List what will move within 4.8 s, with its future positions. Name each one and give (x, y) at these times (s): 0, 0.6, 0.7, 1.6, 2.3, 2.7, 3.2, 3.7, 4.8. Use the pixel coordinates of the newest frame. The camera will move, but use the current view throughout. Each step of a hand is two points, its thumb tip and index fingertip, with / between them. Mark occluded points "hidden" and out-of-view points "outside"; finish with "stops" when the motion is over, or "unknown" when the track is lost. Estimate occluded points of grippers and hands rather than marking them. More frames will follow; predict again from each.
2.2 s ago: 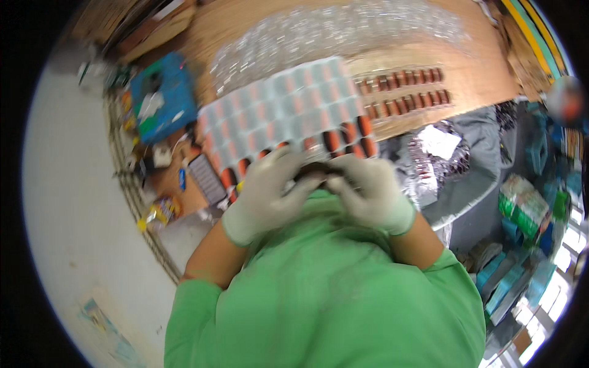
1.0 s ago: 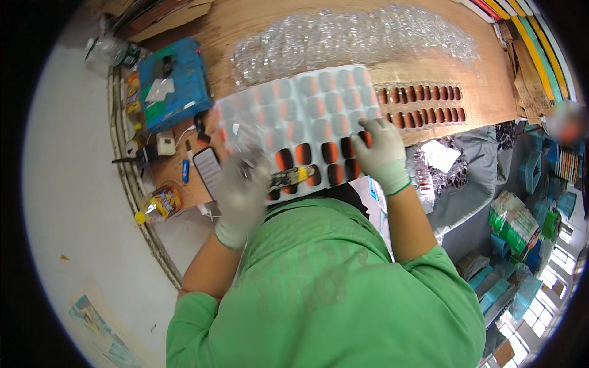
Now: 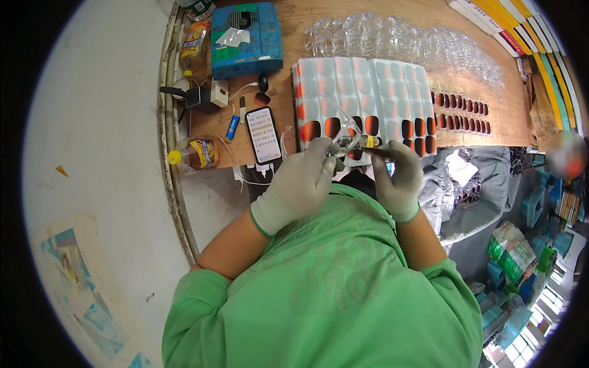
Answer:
clear plastic glasses frame: (346, 143) (403, 143) (406, 143) (370, 159) (464, 145) (454, 135) (406, 142) (381, 166) (426, 149)
red-brown tinted lens: (375, 152) (423, 143) (426, 142) (381, 161) (460, 151) (449, 143) hidden hidden hidden
red-brown tinted lens: (372, 125) (372, 125) (372, 125) (372, 125) (372, 125) (373, 119) (396, 146) (379, 172) (435, 142)
left hand: (332, 161)/(333, 148) (410, 158)/(403, 149) (412, 158)/(406, 146) (368, 178)/(368, 158) (366, 129)/(352, 113) (369, 125)/(355, 113) (401, 150)/(392, 142) (376, 177)/(380, 164) (411, 153)/(413, 141)
right hand: (375, 158)/(386, 145) (424, 142)/(414, 143) (426, 140)/(416, 144) (380, 173)/(379, 169) (452, 159)/(468, 133) (440, 152)/(454, 119) (405, 166)/(403, 143) (388, 180)/(374, 172) (433, 160)/(429, 151)

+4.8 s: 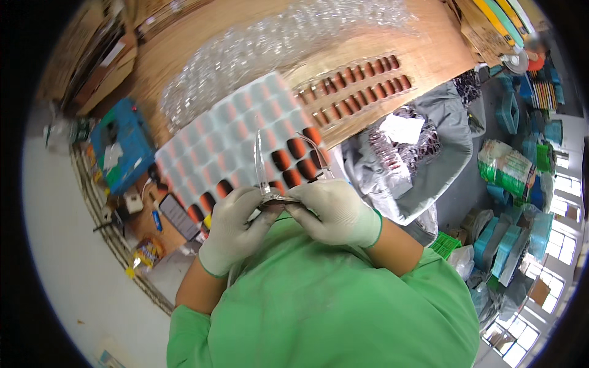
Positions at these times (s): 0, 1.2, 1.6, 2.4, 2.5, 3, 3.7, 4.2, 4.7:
clear plastic glasses frame: (287, 196) (335, 120) hidden hidden hidden hidden hidden hidden hidden
clear plastic glasses frame: hidden (169, 190) (175, 266) (279, 178) (278, 184) (231, 212) (215, 247) (216, 254) (217, 268)
red-brown tinted lens: (312, 137) (312, 137) (319, 132) (276, 197) (276, 200) (221, 229) (200, 265) (211, 266) (208, 282)
left hand: (271, 210)/(270, 194) (170, 201)/(169, 192) (185, 278)/(182, 263) (280, 199)/(276, 188) (281, 202)/(278, 191) (234, 229)/(228, 217) (173, 222)/(172, 214) (219, 262)/(213, 247) (222, 284)/(222, 263)
right hand: (297, 208)/(291, 197) (326, 118)/(328, 122) (329, 116)/(330, 116) (297, 172)/(292, 159) (297, 174)/(294, 173) (243, 204)/(245, 207) (235, 249)/(234, 242) (231, 260)/(229, 250) (236, 265)/(239, 257)

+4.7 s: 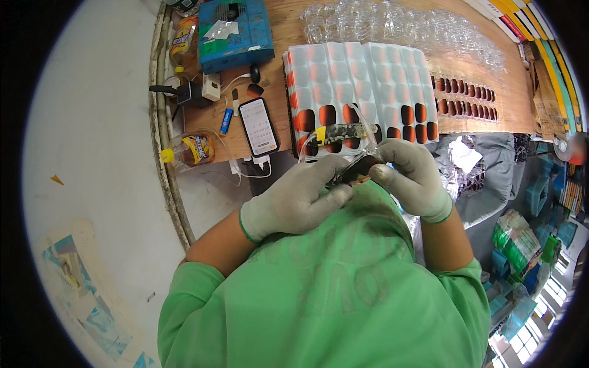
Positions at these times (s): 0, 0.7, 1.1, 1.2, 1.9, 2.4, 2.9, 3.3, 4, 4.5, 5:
clear plastic glasses frame: (342, 170) (334, 165) (330, 166) (328, 165) (351, 182) (411, 128) (362, 148) (392, 145) (472, 122) stops
red-brown tinted lens: (361, 168) (349, 167) (343, 168) (335, 170) (372, 188) (415, 144) hidden hidden hidden hidden hidden
red-brown tinted lens: (305, 121) (305, 121) (305, 121) (305, 121) (305, 121) (291, 112) (344, 154) (388, 152) (463, 125) (465, 130) (465, 130)
left hand: (345, 188)/(352, 167) (333, 180)/(339, 160) (329, 185)/(331, 161) (325, 191)/(328, 168) (263, 114)/(256, 114) (296, 114)/(289, 113) (353, 155)/(352, 141) (386, 156)/(386, 144) (471, 125)/(465, 121) (470, 129)/(468, 127) (473, 136)/(469, 128)
right hand: (375, 171)/(375, 167) (361, 176)/(358, 170) (347, 181)/(349, 165) (339, 179)/(344, 158) (380, 194)/(381, 183) (412, 155)/(400, 112) (370, 170)/(360, 165) (403, 157)/(391, 152) (478, 135)/(470, 130) (484, 138)/(474, 142) (482, 136)/(475, 139)

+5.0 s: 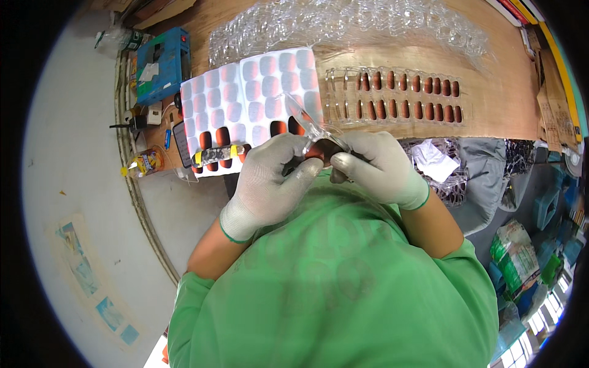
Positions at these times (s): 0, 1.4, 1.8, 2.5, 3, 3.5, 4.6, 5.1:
row of clear-framed sunglasses: (396, 97) (367, 97) (373, 93) (353, 93) (357, 90) (364, 94) stops
left hand: (315, 164)/(314, 151) (346, 132)/(347, 110) (381, 113)/(358, 69) (383, 120)/(383, 77) (378, 129)/(380, 87) (185, 170)/(186, 149) (130, 137)/(130, 135) (125, 275)/(125, 246)
right hand: (339, 160)/(336, 163) (424, 89)/(424, 86) (419, 85)/(417, 88) (387, 81)/(388, 83) (389, 82)/(391, 85) (418, 82)/(425, 80) (369, 149)/(369, 140) (358, 144)/(362, 138)

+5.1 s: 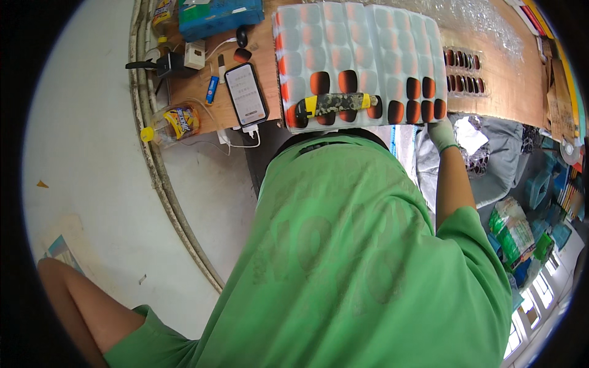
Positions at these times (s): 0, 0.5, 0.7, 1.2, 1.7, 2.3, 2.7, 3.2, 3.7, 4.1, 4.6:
left hand: (279, 340)/(266, 278) (277, 336)/(262, 284) (279, 345)/(263, 299) (277, 357)/(259, 321) outside/(249, 342) outside/(251, 353) outside/(252, 354) (286, 361)/(257, 343) (262, 336)/(230, 312) (247, 99)/(229, 99) (245, 95)/(232, 100)

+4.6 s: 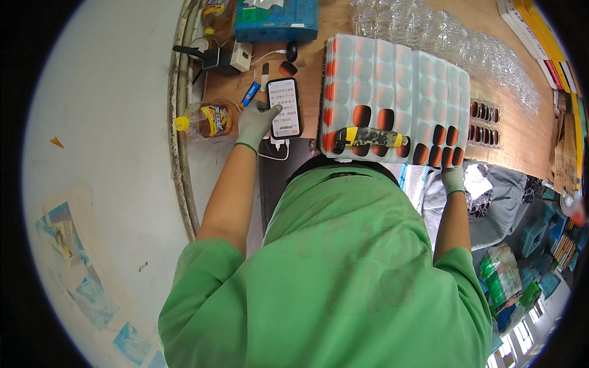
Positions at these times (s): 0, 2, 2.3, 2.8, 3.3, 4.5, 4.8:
left hand: (279, 108)/(264, 110) (275, 104)/(266, 109) (277, 116)/(265, 109) (288, 126)/(262, 107) (281, 110)/(263, 106) (284, 128)/(261, 105) (287, 126)/(261, 105)

